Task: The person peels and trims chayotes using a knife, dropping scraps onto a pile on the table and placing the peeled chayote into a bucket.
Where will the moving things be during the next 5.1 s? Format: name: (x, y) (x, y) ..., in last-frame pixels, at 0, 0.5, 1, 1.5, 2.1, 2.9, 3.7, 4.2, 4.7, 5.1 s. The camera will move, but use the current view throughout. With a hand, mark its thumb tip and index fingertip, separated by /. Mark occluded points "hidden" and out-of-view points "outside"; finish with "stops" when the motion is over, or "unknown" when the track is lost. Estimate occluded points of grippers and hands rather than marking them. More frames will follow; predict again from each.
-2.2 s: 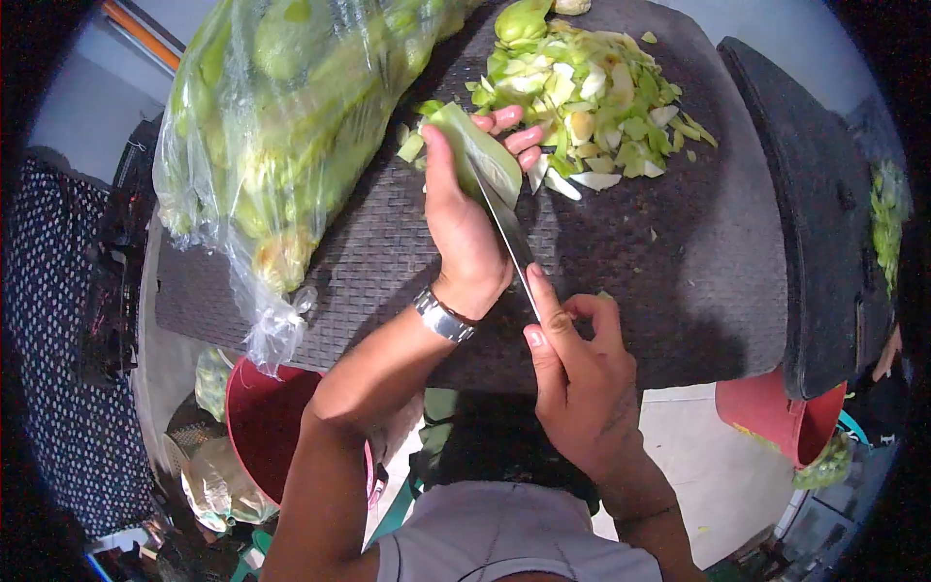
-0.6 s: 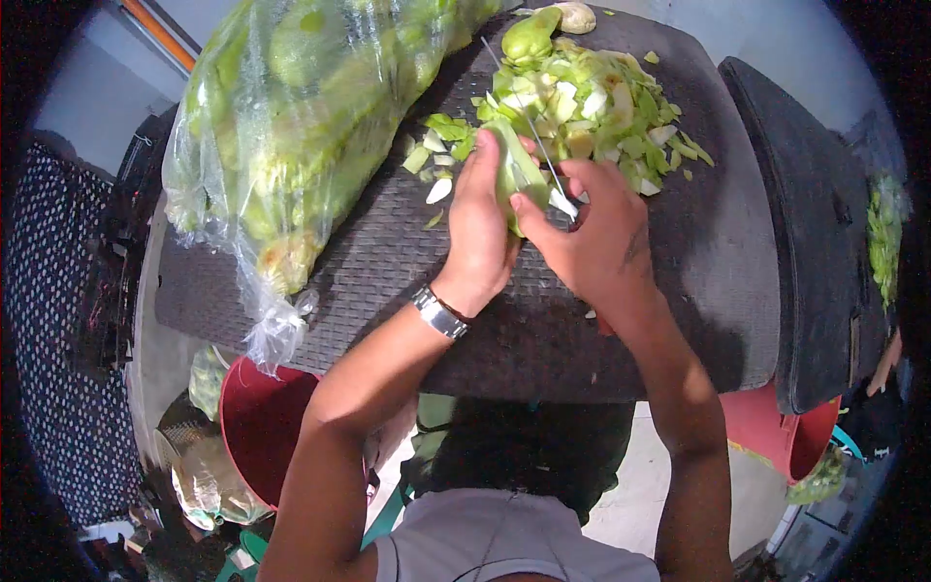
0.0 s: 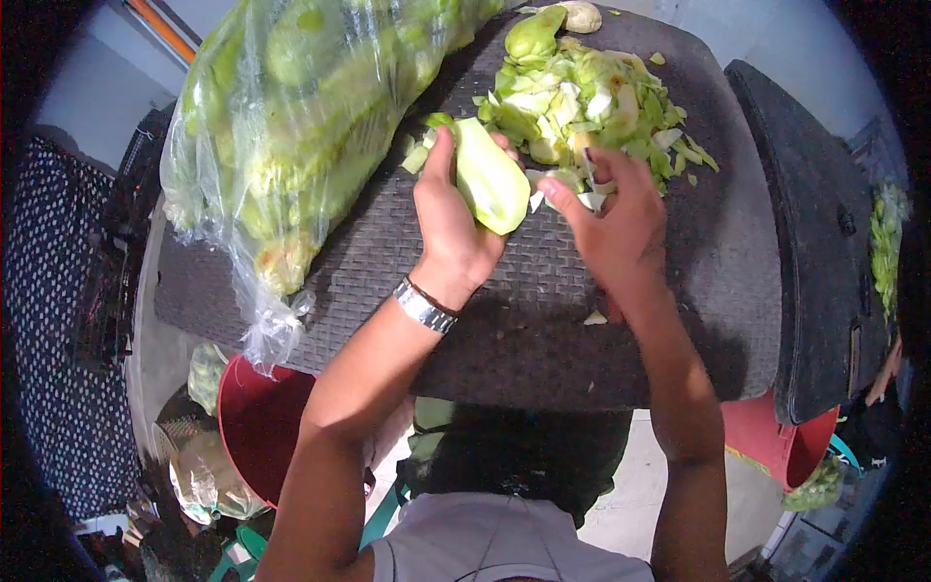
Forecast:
large knife with red handle: (589, 172) (578, 173) (513, 263) (505, 278) (503, 267) (560, 267) (515, 275) (554, 285) (550, 280) (547, 285)
peeled chayote half: (490, 178) (495, 174) (464, 164) (457, 164) (462, 169) (470, 172) (478, 174) (471, 175) (487, 183) (496, 187)
left hand: (437, 128)/(488, 134) (452, 126)/(506, 136) (412, 126)/(465, 128) (399, 126)/(458, 128) (395, 135)/(462, 134) (416, 122)/(467, 130) (430, 130)/(480, 139) (430, 124)/(481, 135) (457, 124)/(519, 134) (466, 129)/(530, 143)
right hand: (557, 184)/(591, 157) (576, 214)/(575, 176) (557, 353)/(527, 264) (555, 372)/(515, 285) (544, 366)/(514, 273) (580, 332)/(573, 261) (549, 338)/(519, 278) (563, 332)/(570, 254) (558, 315)/(571, 243) (552, 322)/(566, 250)

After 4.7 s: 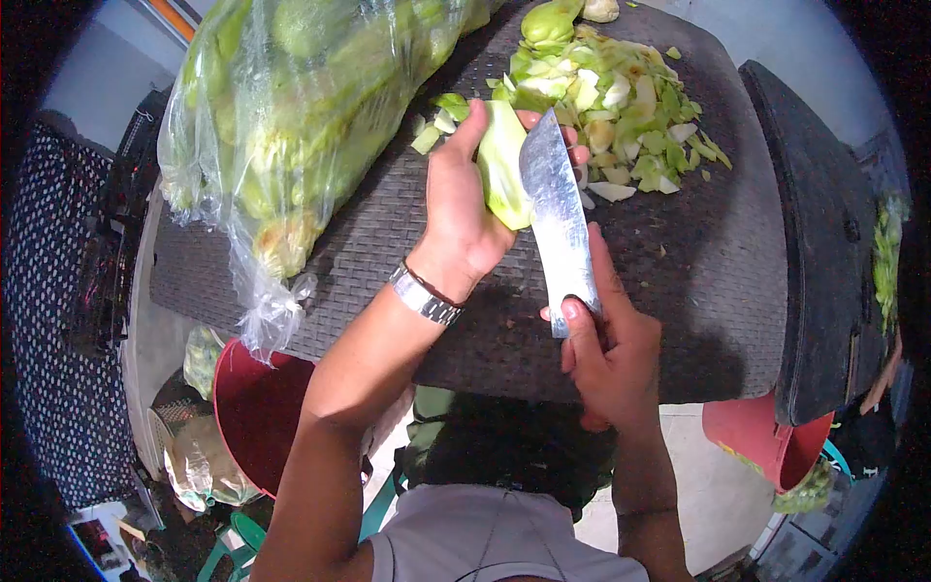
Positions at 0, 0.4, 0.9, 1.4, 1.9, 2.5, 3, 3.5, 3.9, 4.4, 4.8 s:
large knife with red handle: (567, 269) (563, 275) (571, 278) (583, 278) (624, 252) (577, 155) (585, 163) (568, 174) (630, 153) (617, 168) (658, 148)
peeled chayote half: (506, 166) (515, 170) (523, 176) (534, 177) (542, 173) (535, 158) (546, 167) (545, 169) (536, 168) (560, 182) (491, 234)
left hand: (476, 103)/(542, 117) (486, 109)/(552, 127) (499, 109)/(559, 134) (511, 111)/(566, 137) (510, 112)/(560, 130) (498, 108)/(539, 110) (512, 129)/(543, 119) (513, 131)/(529, 119) (514, 139)/(530, 122) (539, 183)/(576, 134) (489, 203)/(515, 182)
right hand: (575, 306)/(590, 232) (567, 313)/(585, 239) (580, 307)/(590, 240) (590, 310)/(602, 238) (613, 286)/(649, 217) (542, 210)/(569, 169) (543, 213)/(579, 181) (563, 208)/(581, 166) (616, 164)/(632, 150) (602, 216)/(628, 184) (650, 160)/(665, 156)

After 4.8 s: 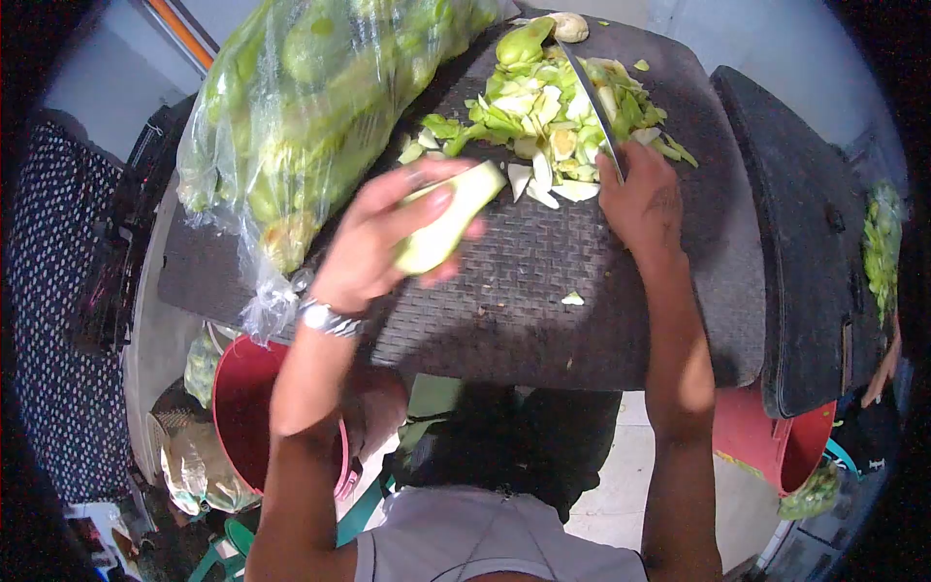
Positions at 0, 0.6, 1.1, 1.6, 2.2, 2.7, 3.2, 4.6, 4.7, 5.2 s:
large knife with red handle: (612, 148) (601, 150) (593, 157) (601, 150) (671, 70) (497, 155) (487, 158) (567, 124) (563, 124) (484, 181)
whole chayote with brown blemish: hidden hidden hidden (167, 245) (490, 159) (496, 172) (504, 175) (509, 151) (508, 156) (510, 164)
left hand: (443, 190)/(470, 177) (257, 378)/(254, 373) (266, 268)/(257, 220) (182, 251)/(158, 232) (510, 207)/(495, 144) (518, 202)/(505, 150) (515, 218)/(513, 165) (493, 148)/(507, 138) (502, 166)/(502, 141) (525, 214)/(492, 141)
right hand: (604, 159)/(620, 156) (587, 163)/(603, 164) (585, 167)/(598, 167) (587, 155)/(600, 159) (633, 79)/(631, 93) (520, 201)/(555, 142) (527, 200)/(544, 136) (529, 182)/(549, 184) (534, 186)/(551, 176) (504, 230)/(551, 132)

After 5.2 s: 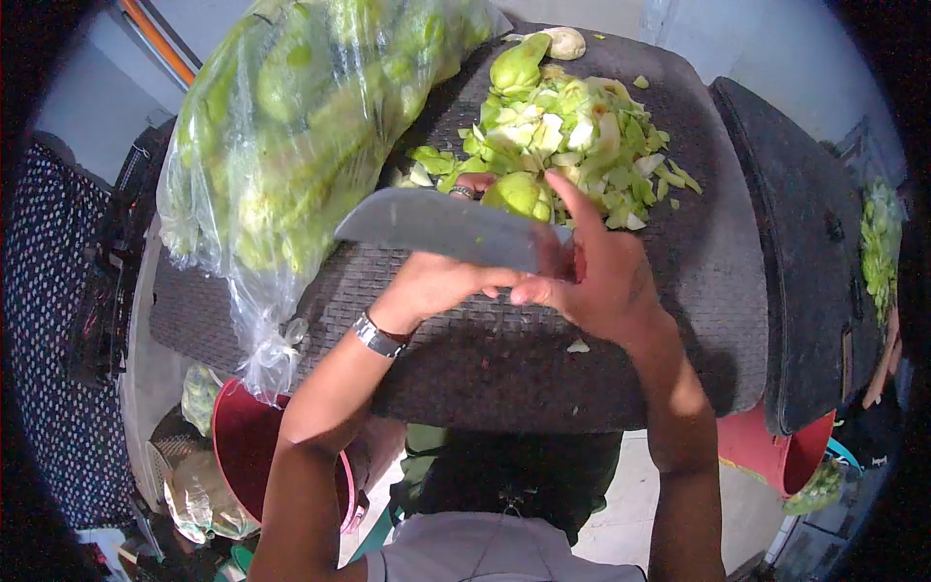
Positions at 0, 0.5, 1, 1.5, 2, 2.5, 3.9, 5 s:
large knife with red handle: (487, 237) (474, 245) (574, 155) (465, 258) (549, 180) (461, 236) (512, 175) (464, 232)
whole chayote with brown blemish: (514, 212) (508, 218) (531, 240) (496, 234) (507, 252) (487, 225) (485, 229) (507, 224)
left hand: (530, 271)/(492, 184) (540, 281)/(501, 196) (547, 295)/(538, 199) (495, 238)/(514, 218) (500, 298)/(526, 230) (451, 178)/(520, 199) (449, 167)/(512, 210) (470, 184)/(520, 201)
right hand: (510, 293)/(557, 177) (512, 287)/(546, 190) (599, 191)/(580, 182) (514, 306)/(548, 189) (575, 203)/(573, 199) (501, 292)/(549, 181) (535, 236)/(567, 187) (502, 287)/(555, 184)

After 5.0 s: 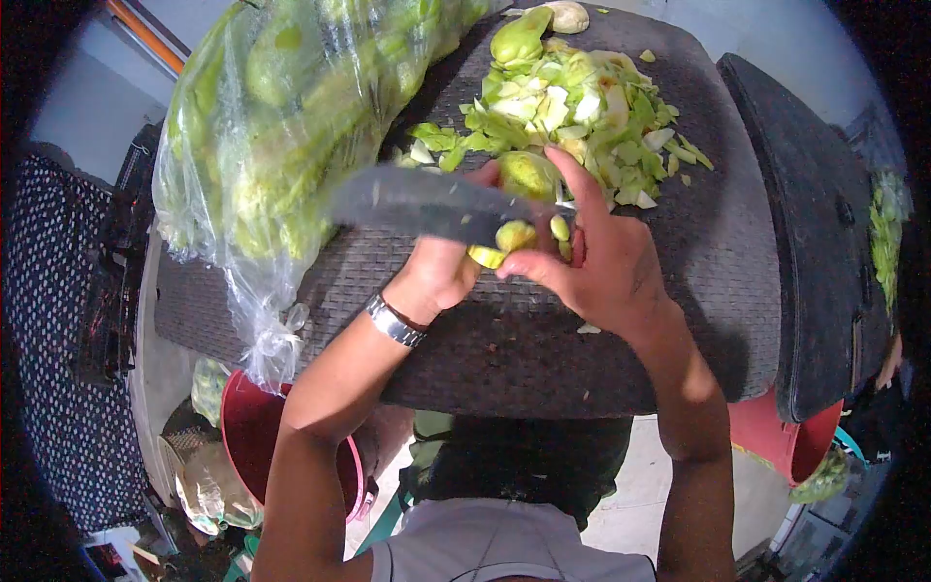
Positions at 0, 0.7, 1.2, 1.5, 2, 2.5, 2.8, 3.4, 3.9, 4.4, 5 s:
large knife with red handle: (465, 210) (590, 145) (572, 146) (579, 144) (602, 141) (475, 213) (470, 217) (492, 186) (486, 183) (510, 177) (483, 201)
whole chayote with brown blemish: (512, 201) (533, 220) (508, 169) (508, 180) (515, 191) (508, 183) (507, 183) (504, 194) (503, 199) (513, 212) (512, 213)
left hand: (472, 160)/(525, 177) (500, 167)/(531, 202) (465, 158)/(499, 157) (452, 156)/(499, 165) (466, 155)/(520, 154) (467, 164)/(513, 168) (468, 165)/(519, 177) (461, 170)/(504, 172) (469, 165)/(499, 165) (470, 178)/(507, 182) (478, 188)/(504, 181)
right hand: (507, 267)/(561, 157) (601, 172)/(606, 163) (605, 183)/(623, 147) (614, 170)/(623, 149) (628, 144)/(629, 154) (498, 267)/(553, 166) (496, 276)/(550, 210) (528, 235)/(573, 194) (531, 233)/(567, 208) (547, 220)/(588, 198) (528, 247)/(572, 218)

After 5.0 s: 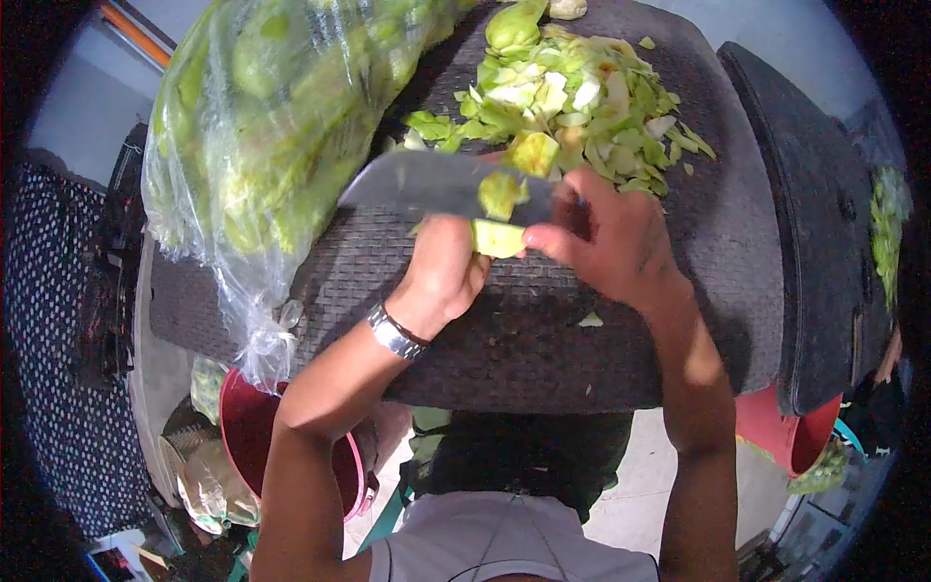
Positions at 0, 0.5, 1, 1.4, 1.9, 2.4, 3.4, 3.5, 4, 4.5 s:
large knife with red handle: (480, 191) (493, 176) (579, 130) (443, 237) (476, 175) (449, 211) (593, 134) (574, 141) (436, 248) (437, 262)
whole chayote with brown blemish: (511, 202) (513, 204) (490, 185) (486, 178) (486, 190) (491, 181) (486, 194) stops
left hand: (475, 177)/(502, 170) (470, 171)/(497, 164) (467, 142)/(510, 157) (442, 141)/(515, 162) (443, 157)/(486, 158) (458, 156)/(509, 161) (453, 145)/(515, 159) (447, 141)/(508, 152) (446, 146)/(517, 157) (444, 151)/(508, 152)
right hand: (528, 238)/(574, 208) (541, 225)/(585, 195) (592, 167)/(598, 202) (489, 281)/(545, 242) (513, 234)/(567, 207) (493, 267)/(551, 237) (601, 141)/(607, 186) (600, 147)/(585, 228) (490, 291)/(537, 247) (489, 304)/(538, 253)

